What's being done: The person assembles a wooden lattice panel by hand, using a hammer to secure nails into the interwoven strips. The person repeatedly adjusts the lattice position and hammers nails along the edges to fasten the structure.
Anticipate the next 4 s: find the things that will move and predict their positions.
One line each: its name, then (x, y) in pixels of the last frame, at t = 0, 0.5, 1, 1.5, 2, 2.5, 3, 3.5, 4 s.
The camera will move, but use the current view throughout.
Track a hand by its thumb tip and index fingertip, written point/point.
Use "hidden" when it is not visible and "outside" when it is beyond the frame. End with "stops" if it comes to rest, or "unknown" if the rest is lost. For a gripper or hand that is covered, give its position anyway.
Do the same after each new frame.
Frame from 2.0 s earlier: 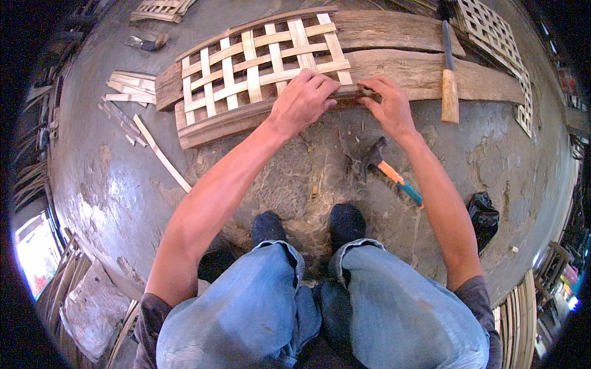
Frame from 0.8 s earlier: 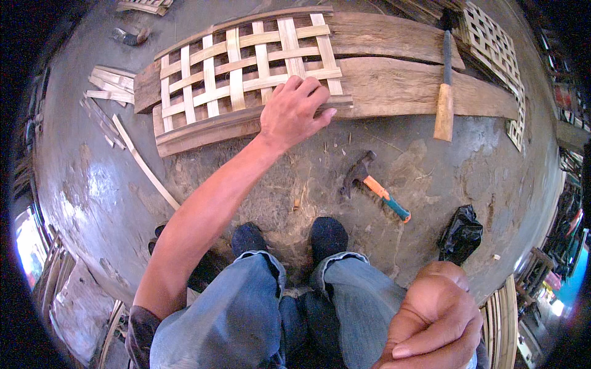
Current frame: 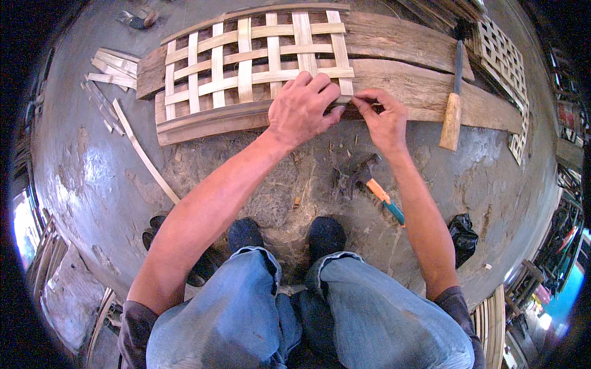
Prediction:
claw hammer with orange and teal handle: (374, 187) (374, 187) (374, 187) (370, 183) (394, 138) (386, 124) (410, 140) (398, 137) (389, 123)
left hand: (338, 110)/(333, 96) (338, 110)/(334, 95) (343, 106)/(349, 80) (343, 101)/(348, 78) (346, 100)/(351, 79) (345, 103)/(347, 81) (335, 107)/(338, 77) (327, 115)/(331, 94) (326, 109)/(329, 93)
right hand: (356, 103)/(357, 95) (357, 102)/(357, 95) (365, 107)/(359, 96) (375, 169)/(380, 156) (389, 142)/(391, 134) (381, 122)/(384, 116) (403, 141)/(404, 133) (392, 139)/(389, 133) (384, 129)/(385, 120)

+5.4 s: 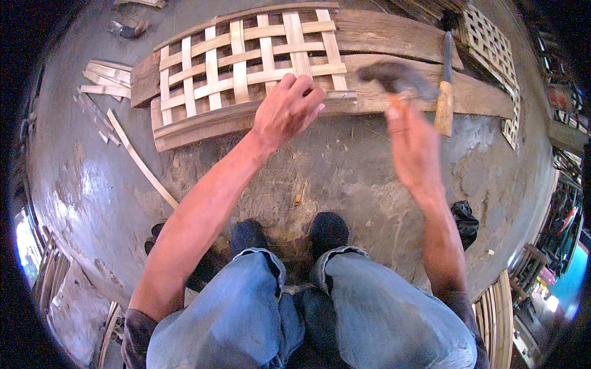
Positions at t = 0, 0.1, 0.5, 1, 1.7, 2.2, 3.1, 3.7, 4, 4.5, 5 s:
woven bamboo lattice panel: (251, 65) (255, 64) (261, 63) (256, 63) (251, 58) (249, 60) (260, 52) (281, 103) (281, 103) (280, 105) (282, 109)
claw hammer with orange and teal handle: (398, 101) (420, 100) (386, 110) (372, 116) (376, 110) (377, 174) (381, 182) (381, 182) (386, 183) (417, 133) (371, 62)
left hand: (319, 107)/(318, 98) (322, 108)/(322, 97) (328, 107)/(328, 97) (322, 104)/(322, 97) (324, 104)/(321, 96) (145, 70)/(146, 69) (125, 88)/(128, 71) (158, 127)/(161, 116) (161, 52)/(164, 45) (283, 48)/(272, 40) (294, 52)/(284, 48)
right hand: (394, 107)/(393, 106) (396, 106)/(396, 108) (384, 116)/(386, 119) (367, 117)/(370, 118) (372, 114)/(376, 109) (379, 158)/(388, 149) (426, 50)/(400, 49) (402, 112)/(403, 104) (387, 191)/(393, 181) (409, 154)/(408, 144) (374, 85)/(376, 77)

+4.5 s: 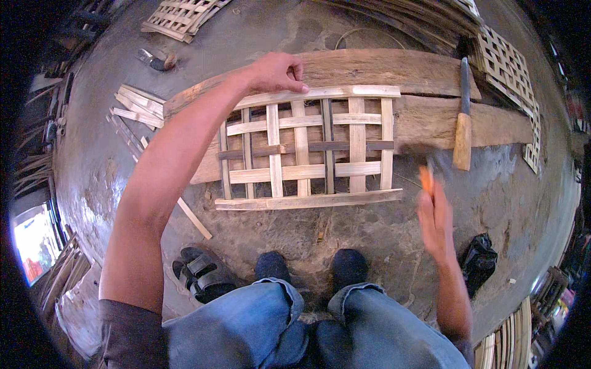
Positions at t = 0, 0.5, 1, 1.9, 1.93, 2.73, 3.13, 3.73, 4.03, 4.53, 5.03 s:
woven bamboo lattice panel: (307, 147) (308, 151) (315, 159) (315, 164) (316, 163) (307, 160) (308, 160) (310, 158) (313, 157) (317, 159) (318, 159)
claw hammer with orange and teal handle: (428, 180) (383, 114) (366, 115) (357, 113) (356, 113) (293, 118) (290, 118) (293, 118) (255, 116) (250, 119) (414, 115)
left hand: (308, 90)/(298, 80) (319, 94)/(310, 89) (320, 105)/(306, 98) (320, 109)/(301, 98) (320, 109)/(302, 98) (273, 111)/(261, 98) (275, 111)/(263, 97) (234, 113)/(228, 99) (233, 120)/(226, 107) (234, 119)/(227, 108) (220, 123)/(213, 110)
right hand: (426, 194)/(427, 184) (392, 129)/(395, 119) (372, 125)/(377, 123) (367, 121)/(376, 120) (366, 121)/(376, 120) (313, 123)/(324, 119) (312, 121)/(323, 119) (318, 122)/(329, 116) (276, 117)/(285, 111) (267, 123)/(279, 116) (414, 119)/(417, 115)

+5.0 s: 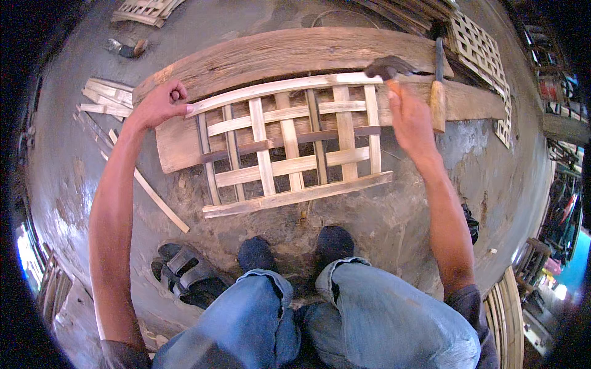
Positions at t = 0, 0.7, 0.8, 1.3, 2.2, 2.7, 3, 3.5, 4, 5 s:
claw hammer with orange and teal handle: (393, 87) (374, 94) (378, 92) (405, 97) (387, 85) (390, 81) (388, 87) (341, 87) (358, 93) (340, 96)
left hand: (187, 111)/(180, 98) (334, 83)/(329, 74) (336, 84)/(329, 76) (338, 84)/(328, 76) (336, 83)/(325, 75) (337, 83)/(327, 75) (307, 71)/(296, 65) (279, 92)/(270, 81) (282, 91)/(270, 83) (284, 91)/(269, 82)
right hand: (388, 94)/(390, 90) (373, 96)/(375, 94) (376, 99)/(375, 96) (399, 95)/(393, 103) (390, 89)/(393, 86) (391, 92)/(393, 89) (386, 96)/(392, 94) (342, 92)/(352, 92) (349, 92)/(349, 100) (335, 93)/(336, 105)

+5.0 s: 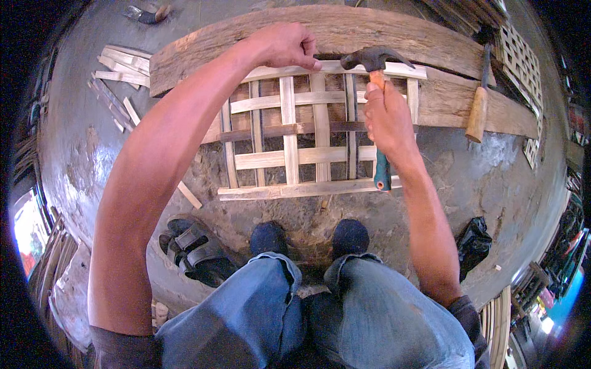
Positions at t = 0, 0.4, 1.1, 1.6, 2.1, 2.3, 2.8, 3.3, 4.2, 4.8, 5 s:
claw hammer with orange and teal handle: (378, 85) (395, 82) (374, 73) (372, 77) (319, 63) (316, 72) (330, 77) (322, 80) (310, 64) (310, 74) (312, 74)
left hand: (315, 71)/(299, 59) (316, 70)/(297, 60) (313, 69)/(299, 58) (276, 68)/(266, 59) (267, 80)/(255, 68) (267, 77)/(255, 67) (263, 76)/(254, 68) (264, 76)/(253, 69) (265, 77)/(255, 69) (264, 70)/(256, 64) (225, 61)/(220, 58)
right hand: (373, 81)/(372, 94) (378, 83)/(379, 78) (372, 81)/(380, 78) (371, 87)/(382, 84) (323, 77)/(336, 74) (321, 82)/(334, 78) (326, 74)/(328, 86) (319, 80)/(323, 92) (315, 76)/(326, 69) (317, 83)/(328, 77) (317, 83)/(329, 78)

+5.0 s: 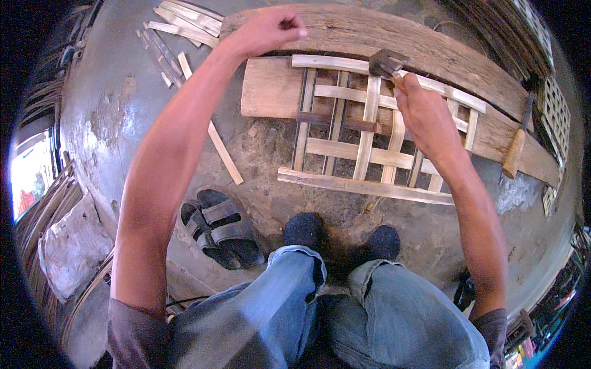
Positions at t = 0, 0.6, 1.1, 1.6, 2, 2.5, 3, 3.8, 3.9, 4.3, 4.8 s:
woven bamboo lattice panel: (382, 128) (398, 135) (394, 136) (397, 138) (398, 137) (399, 138) (394, 133) (393, 129) (389, 125) (392, 126) (405, 130)
claw hammer with orange and teal handle: (399, 81) (411, 89) (364, 66) (361, 54) (361, 62) (355, 70) (349, 59) (443, 244) stops
left hand: (310, 42)/(303, 39) (315, 68)/(310, 64) (316, 68)/(307, 62) (316, 66)/(307, 61) (316, 69)/(310, 62) (316, 67)/(310, 60) (312, 67)/(306, 62) (301, 62)/(290, 60) (301, 62)/(292, 59) (286, 94)/(290, 66) (303, 139)/(333, 123)
right hand: (399, 91)/(408, 89) (407, 97)/(416, 95) (363, 78)/(371, 73) (360, 68)/(367, 62) (363, 73)/(375, 71) (362, 73)/(375, 72) (356, 76)/(359, 67) (444, 237)/(451, 231) (464, 221)/(467, 214) (468, 167)/(461, 166) (487, 164)/(477, 164)

